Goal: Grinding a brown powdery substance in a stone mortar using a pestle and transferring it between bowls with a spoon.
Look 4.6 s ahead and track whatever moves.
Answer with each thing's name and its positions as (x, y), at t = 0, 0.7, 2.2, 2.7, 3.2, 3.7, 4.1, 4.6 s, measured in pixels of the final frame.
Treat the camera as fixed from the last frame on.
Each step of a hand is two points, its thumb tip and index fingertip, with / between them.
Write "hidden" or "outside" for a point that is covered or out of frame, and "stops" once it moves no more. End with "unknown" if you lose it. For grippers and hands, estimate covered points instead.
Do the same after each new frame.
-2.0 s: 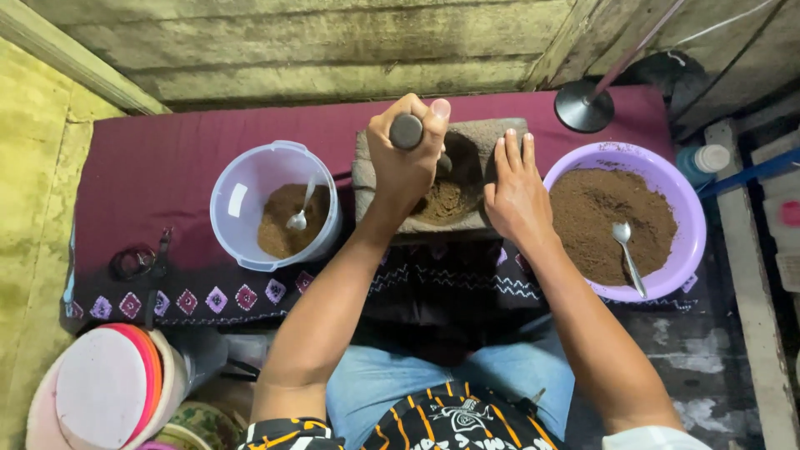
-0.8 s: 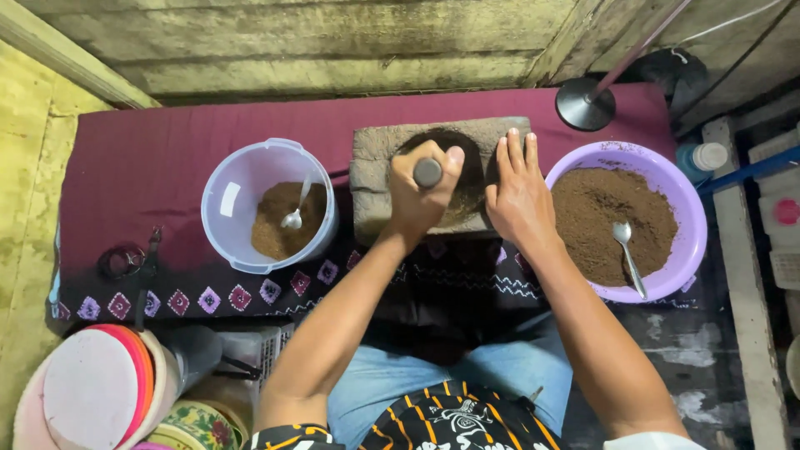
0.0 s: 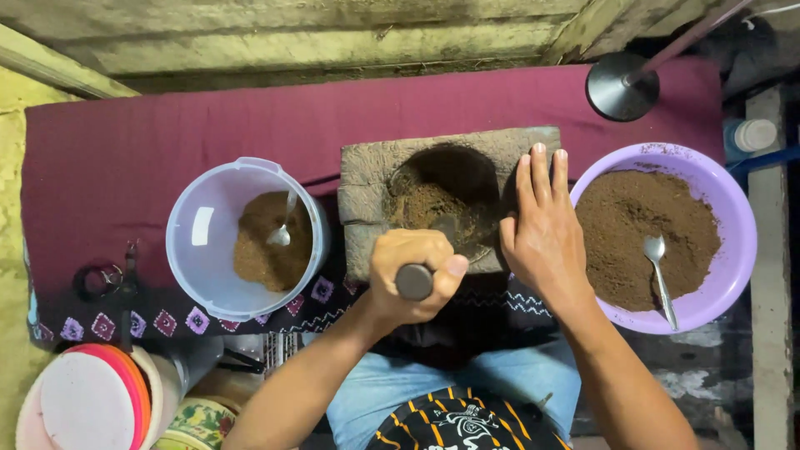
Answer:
dark cylindrical pestle: (422, 265) (392, 254) (391, 265) (423, 259) (420, 269) (432, 261) (415, 287) (414, 269)
left hand: (466, 253)/(438, 289) (406, 266)/(382, 313) (437, 229)/(401, 275) (470, 223)/(440, 266) (456, 255)/(425, 291) (479, 230)/(448, 273) (464, 264)/(426, 311) (463, 232)/(432, 282)

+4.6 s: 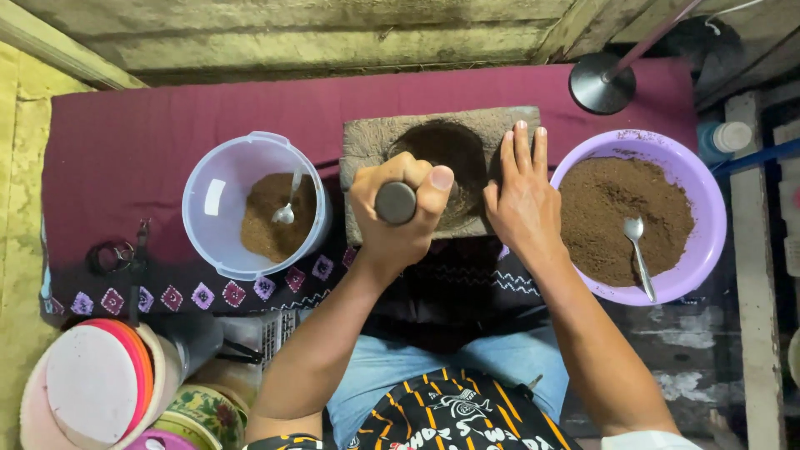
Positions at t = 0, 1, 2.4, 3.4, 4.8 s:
dark cylindrical pestle: (405, 200) (438, 148) (410, 201) (425, 195) (453, 159)
left hand: (446, 166)/(420, 213) (466, 103)/(462, 141) (429, 162)/(426, 199) (453, 163)/(442, 196) (506, 159)/(474, 134)
right hand: (492, 188)/(507, 135) (495, 180)/(508, 134) (498, 183)/(510, 134) (495, 180)/(507, 133) (506, 157)/(509, 124)

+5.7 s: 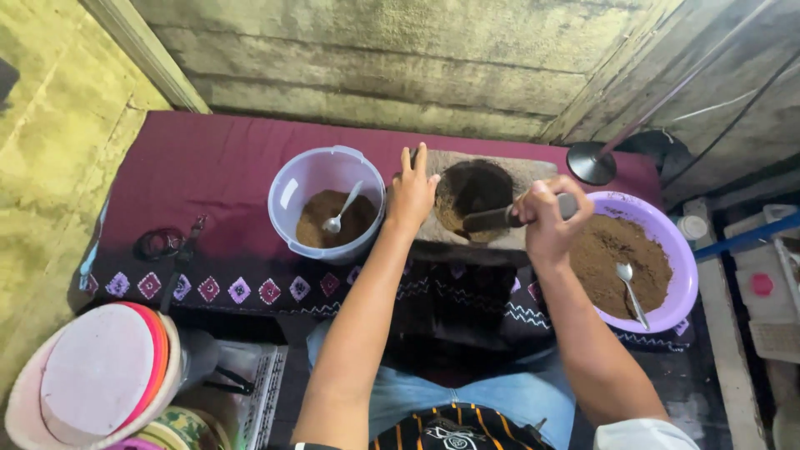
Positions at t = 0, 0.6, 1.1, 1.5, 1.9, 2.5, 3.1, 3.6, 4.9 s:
dark cylindrical pestle: (510, 216) (512, 203) (525, 191) (535, 207) (520, 198) (518, 208) (517, 195) (518, 188) (512, 193)
right hand: (528, 182)/(532, 209) (533, 169)/(533, 195) (537, 161)/(531, 192) (554, 179)/(554, 211) (543, 167)/(541, 196) (541, 182)/(540, 210) (544, 165)/(547, 191) (548, 159)/(552, 187) (543, 159)/(544, 187)

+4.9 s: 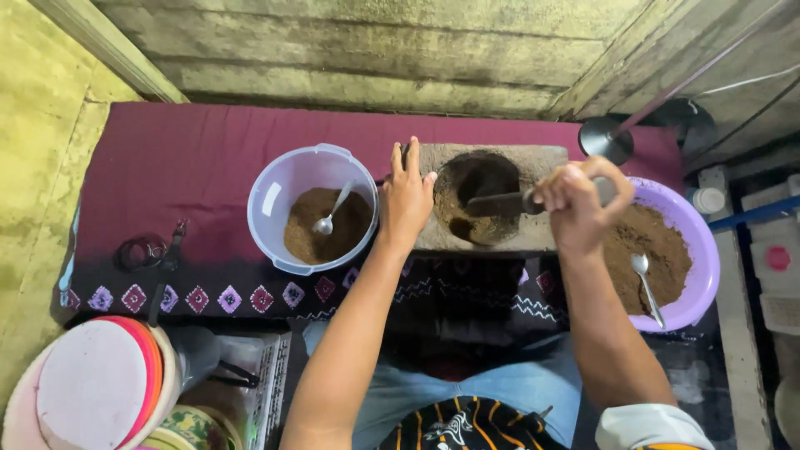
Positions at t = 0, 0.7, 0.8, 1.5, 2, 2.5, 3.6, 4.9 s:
dark cylindrical pestle: (528, 202) (500, 215) (503, 210) (501, 193) (493, 203) (493, 203) (469, 198) (485, 203)
left hand: (433, 176)/(415, 139) (432, 177)/(414, 140) (433, 177)/(415, 139) (434, 177)/(416, 138) (434, 177)/(416, 139) (433, 176)/(416, 138) (469, 145)/(467, 182) (503, 167)/(499, 200)
right hand: (566, 163)/(565, 195) (490, 189)/(503, 220) (523, 177)/(532, 206) (518, 160)/(525, 188) (498, 175)/(510, 202) (502, 166)/(511, 199) (519, 197)/(523, 164) (539, 199)/(549, 158)

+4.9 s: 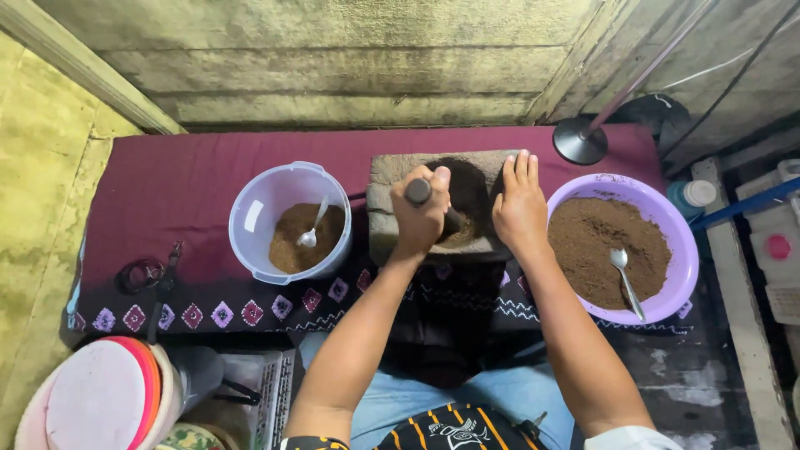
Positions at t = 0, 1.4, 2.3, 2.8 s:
left hand: (444, 169)/(445, 200) (458, 166)/(453, 195) (456, 156)/(451, 187) (443, 155)/(438, 186)

